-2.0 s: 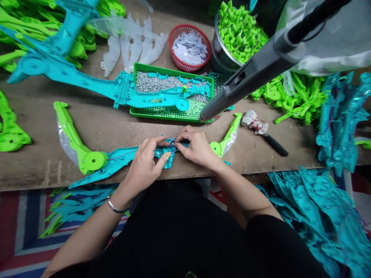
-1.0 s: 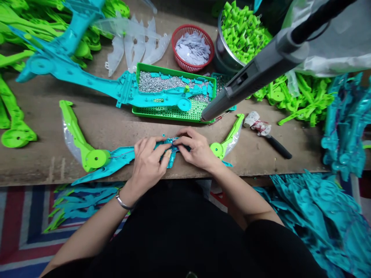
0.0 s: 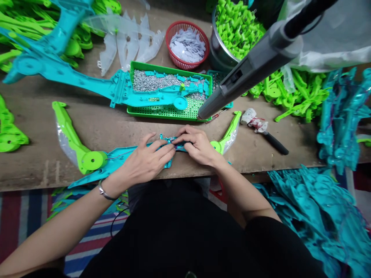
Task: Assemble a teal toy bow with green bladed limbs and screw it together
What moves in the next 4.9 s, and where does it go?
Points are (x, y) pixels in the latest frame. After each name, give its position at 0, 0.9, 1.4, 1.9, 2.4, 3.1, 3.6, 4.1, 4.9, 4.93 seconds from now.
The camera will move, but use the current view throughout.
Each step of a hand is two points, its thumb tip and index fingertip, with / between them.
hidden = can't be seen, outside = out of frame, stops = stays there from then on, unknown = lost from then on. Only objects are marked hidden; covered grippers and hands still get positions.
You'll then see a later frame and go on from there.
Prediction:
left hand: (167, 158)/(177, 152) (167, 160)/(176, 151) (172, 158)/(178, 146) (171, 160)/(181, 147) (173, 159)/(182, 147) (173, 158)/(183, 148) (172, 159)/(182, 149) (174, 159)/(181, 148) (171, 159)/(179, 147) (171, 158)/(179, 147)
right hand: (186, 143)/(173, 146) (183, 143)/(178, 142) (188, 147)/(178, 139) (188, 146)/(178, 141) (186, 147)/(178, 142) (197, 151)/(193, 151) (195, 155)/(192, 156) (199, 155)/(190, 146) (191, 153)/(179, 138) (191, 154)/(179, 139)

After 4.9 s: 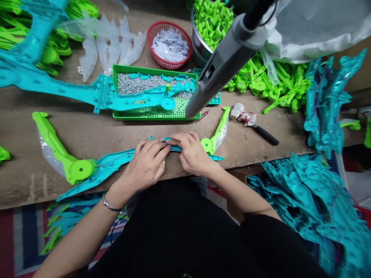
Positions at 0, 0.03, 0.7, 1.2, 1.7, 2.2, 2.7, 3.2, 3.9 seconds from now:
left hand: (162, 160)/(171, 148) (162, 160)/(170, 148) (164, 159)/(171, 148) (163, 160)/(172, 149) (163, 161)/(172, 148) (163, 162)/(173, 147) (132, 164)/(139, 152) (164, 173)/(170, 161) (167, 163)/(173, 152)
right hand: (183, 153)/(168, 139) (183, 153)/(169, 139) (200, 153)/(192, 148) (198, 157)/(187, 150) (192, 159)/(183, 153) (183, 153)/(169, 143) (176, 150)/(165, 143) (175, 147)/(164, 141) (171, 144)/(163, 141)

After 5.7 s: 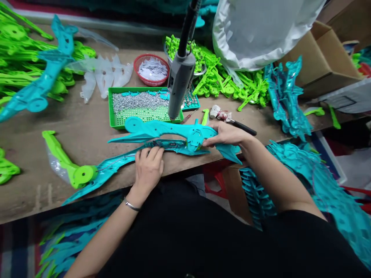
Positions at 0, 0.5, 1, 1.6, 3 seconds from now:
teal bow body with green bladed limbs: (152, 148) (153, 150) (151, 155) (139, 156) (149, 153)
teal bow cover shell: (194, 137) (190, 133) (162, 134) (157, 144) (154, 134)
right hand: (203, 146)/(206, 142) (196, 140)/(196, 132) (172, 145)/(170, 133) (165, 150)/(157, 139) (193, 121)/(187, 121)

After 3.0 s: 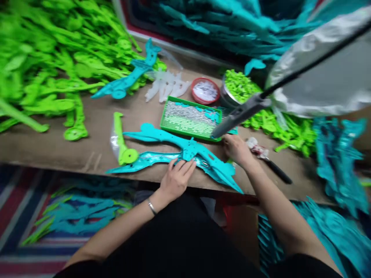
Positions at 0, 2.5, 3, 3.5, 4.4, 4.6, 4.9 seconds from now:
teal bow body with green bladed limbs: (180, 159) hidden hidden (169, 164) (166, 162) stops
small red-handled screwdriver: (225, 139) (108, 158) (105, 153) (96, 153) (107, 152) (115, 149) (117, 150)
right hand: (227, 145)/(221, 142) (117, 159)/(114, 158) (110, 155)/(112, 154) (99, 159)/(103, 161) (119, 146)/(121, 143) (125, 138)/(130, 137) (124, 141)/(131, 140)

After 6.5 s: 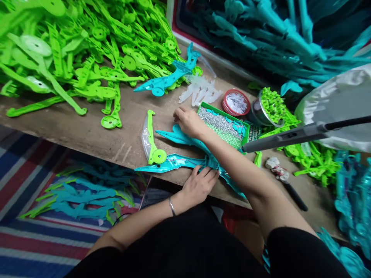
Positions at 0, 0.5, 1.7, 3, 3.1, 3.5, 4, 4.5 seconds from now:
teal bow body with green bladed limbs: (200, 164) (197, 165) (210, 166) (203, 171) stops
teal bow cover shell: (212, 156) (208, 154) (221, 152) (208, 164) (208, 165) (208, 165) (203, 167) (203, 168)
left hand: (211, 181)/(219, 172) (210, 182)/(219, 173) (210, 184)/(223, 174) (215, 191)/(219, 179) (214, 191)/(218, 178) (212, 191)/(217, 179) (195, 202)/(209, 199) (192, 167)/(193, 158)
right hand: (179, 119)/(173, 119) (211, 146)/(199, 144) (247, 179)/(240, 160) (230, 181)/(227, 165) (229, 182)/(226, 166) (227, 182)/(224, 166) (227, 182)/(223, 166) (223, 182)/(227, 163)

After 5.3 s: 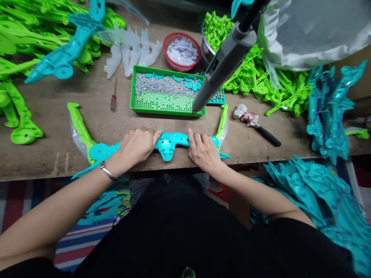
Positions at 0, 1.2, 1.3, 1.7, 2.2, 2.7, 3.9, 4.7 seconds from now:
teal bow body with green bladed limbs: (166, 148) (160, 146) (159, 146) (159, 140) (161, 136) (159, 135) (177, 137) (177, 138)
teal bow cover shell: (166, 145) (160, 142) (160, 142) (160, 136) (162, 132) (159, 132) (177, 135) (177, 135)
left hand: (162, 132)/(151, 137) (202, 153)/(195, 151) (203, 147)/(196, 148) (204, 141)/(196, 143) (211, 146)/(197, 140) (208, 141)/(194, 137) (206, 151)/(199, 152) (210, 152)/(198, 152)
right hand: (192, 147)/(188, 130) (167, 130)/(160, 126) (165, 129)/(159, 128) (189, 128)/(192, 130) (191, 125)/(196, 131) (212, 153)/(214, 162) (217, 161)/(229, 132) (235, 96)/(229, 95)

